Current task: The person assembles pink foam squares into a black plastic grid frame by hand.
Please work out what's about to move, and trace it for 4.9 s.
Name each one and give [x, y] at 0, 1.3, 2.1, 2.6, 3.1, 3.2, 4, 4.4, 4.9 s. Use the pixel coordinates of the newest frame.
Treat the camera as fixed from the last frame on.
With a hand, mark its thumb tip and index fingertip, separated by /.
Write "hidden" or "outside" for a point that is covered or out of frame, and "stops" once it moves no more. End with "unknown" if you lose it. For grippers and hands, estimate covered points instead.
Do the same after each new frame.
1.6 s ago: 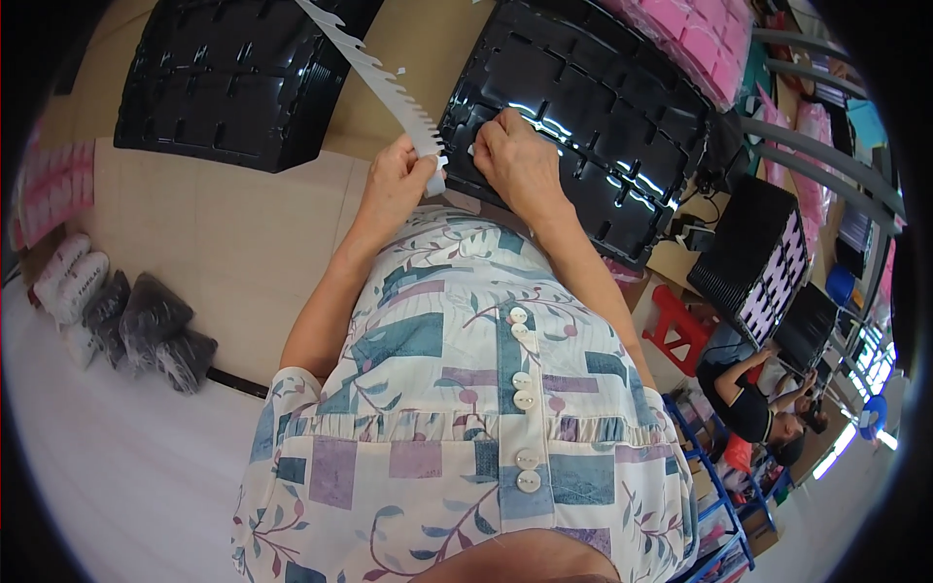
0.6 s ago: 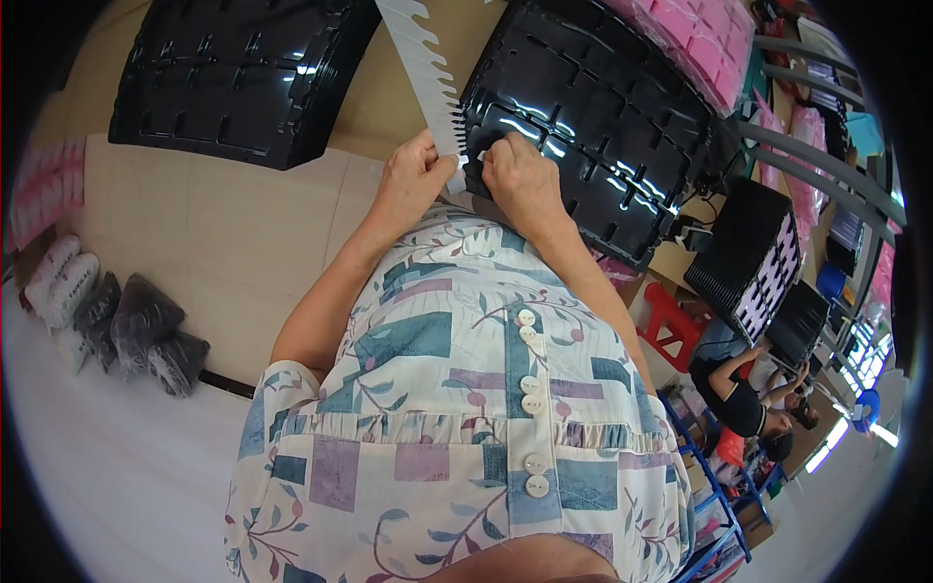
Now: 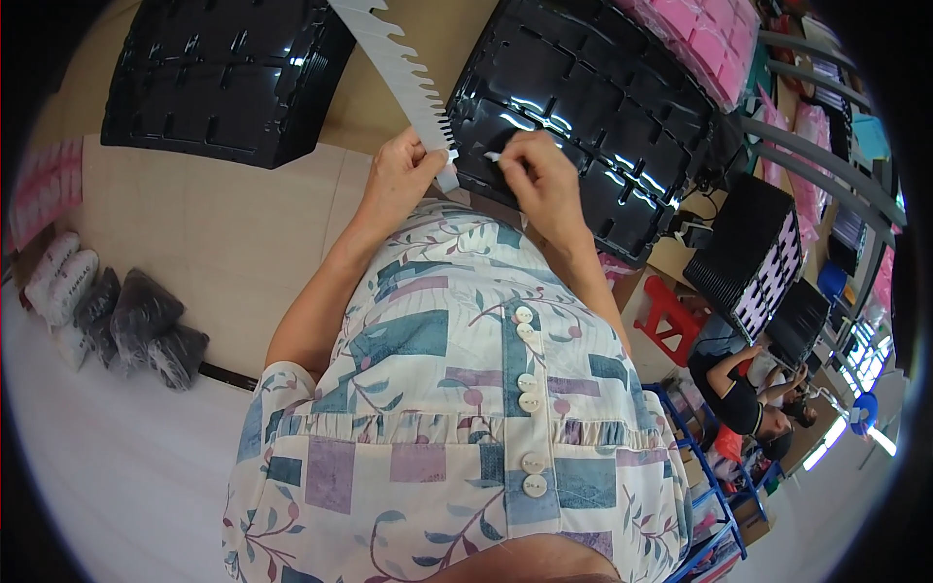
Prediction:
long white serrated strip of adhesive tabs: [391, 61] [337, 3] [320, 8] [325, 19] [330, 25] [328, 18] [338, 6] outside outside
small white adhesive tab: hidden [552, 67] [553, 11] [558, 15] [558, 18] hidden hidden hidden hidden
small white adhesive tab: hidden hidden hidden hidden hidden hidden hidden [508, 117] [598, 138]
left hand: [441, 156]/[447, 149] [465, 135]/[463, 141] [465, 145]/[466, 146] [475, 147]/[475, 151] [476, 149]/[475, 155] [476, 148]/[475, 154] [505, 118]/[505, 103] [505, 104]/[508, 95] [504, 118]/[507, 114]
right hand: [509, 162]/[513, 162] [567, 65]/[570, 65] [560, 4]/[569, 4] [562, 9]/[574, 5] [558, 18]/[571, 13] [557, 19]/[567, 15] [540, 100]/[531, 102] [521, 118]/[525, 113] [620, 139]/[618, 137]

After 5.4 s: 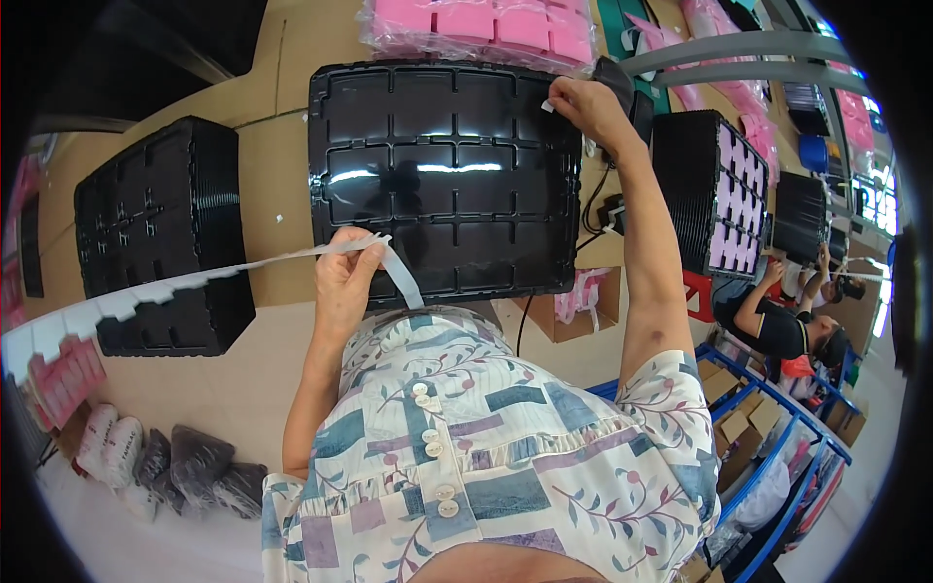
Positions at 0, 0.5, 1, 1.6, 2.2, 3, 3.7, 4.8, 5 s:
long white serrated strip of adhesive tabs: [197, 278] [188, 242] [195, 248] [196, 248] [193, 229] [106, 256] stops
pink foam sheet with cross slots: [481, 17] [481, 17] [481, 17] [481, 17] [481, 17] [481, 17] outside [455, 158] [451, 169]
left hand: [379, 245]/[378, 245] [337, 218]/[338, 217] [330, 215]/[333, 216] [332, 215]/[336, 218] [322, 227]/[320, 219] [380, 276]/[365, 264] outside/[454, 0] [345, 243]/[328, 228] [343, 253]/[325, 233]
right hand: [551, 99]/[557, 95] [548, 105]/[556, 101] [550, 104]/[557, 100] [547, 118]/[553, 114] [624, 205]/[625, 211] [536, 34]/[545, 27] outside/[572, 4] [565, 211]/[565, 209] [560, 229]/[568, 224]

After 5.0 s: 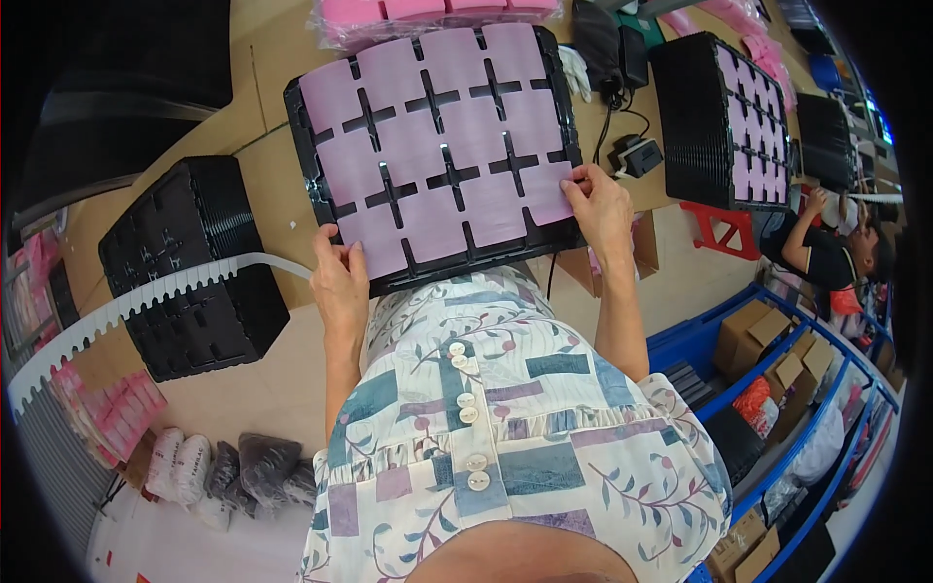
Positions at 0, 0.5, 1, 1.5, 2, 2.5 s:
left hand: [356, 247]/[335, 231] [356, 253]/[348, 244] [359, 255]/[358, 246] [358, 252]/[352, 240] [377, 260]/[373, 243] [379, 136]/[350, 108]
right hand: [569, 184]/[577, 176] [564, 200]/[574, 196] [570, 198]/[573, 196] [568, 200]/[569, 198] [552, 222]/[560, 215] [524, 94]/[522, 67]

